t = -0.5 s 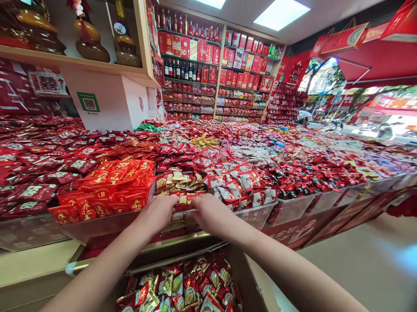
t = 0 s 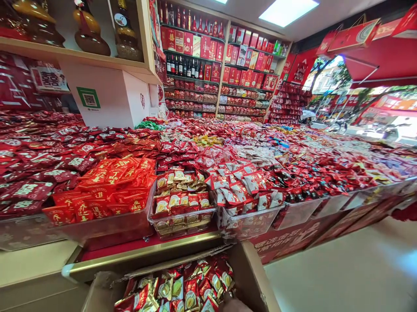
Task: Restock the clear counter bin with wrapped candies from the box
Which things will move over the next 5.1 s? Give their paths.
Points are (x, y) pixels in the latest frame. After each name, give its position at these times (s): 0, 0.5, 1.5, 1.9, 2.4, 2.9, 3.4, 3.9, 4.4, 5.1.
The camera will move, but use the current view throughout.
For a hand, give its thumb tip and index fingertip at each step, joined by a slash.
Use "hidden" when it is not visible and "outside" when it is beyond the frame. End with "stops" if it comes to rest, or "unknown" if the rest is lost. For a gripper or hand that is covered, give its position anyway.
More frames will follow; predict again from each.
red and gold wrapped candy: hidden hidden (202, 291) (197, 199) stops

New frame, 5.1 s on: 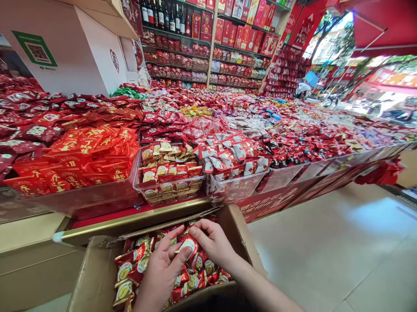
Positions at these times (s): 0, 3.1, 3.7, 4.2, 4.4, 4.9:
red and white candy packet with yellow end: hidden hidden (172, 242) (173, 243) (173, 239) (171, 232)
right hand: (190, 231)/(191, 237) (170, 258)/(167, 248) (175, 244)/(172, 233) (179, 228)/(182, 241) (179, 228)/(178, 240) (178, 233)/(184, 237)

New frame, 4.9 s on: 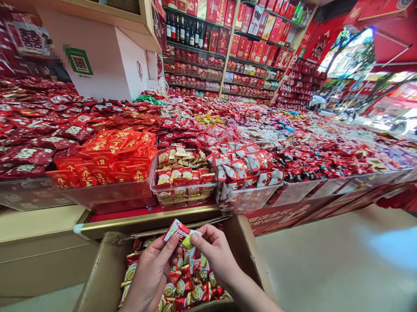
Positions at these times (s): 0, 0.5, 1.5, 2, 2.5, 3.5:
red and white candy packet with yellow end: (182, 235) (184, 239) (169, 256) (160, 267) stops
right hand: (192, 236)/(196, 241) (193, 241)/(194, 246) (191, 149)/(190, 150) (193, 153)/(193, 150) (187, 284)/(185, 278) (189, 249)/(195, 252)

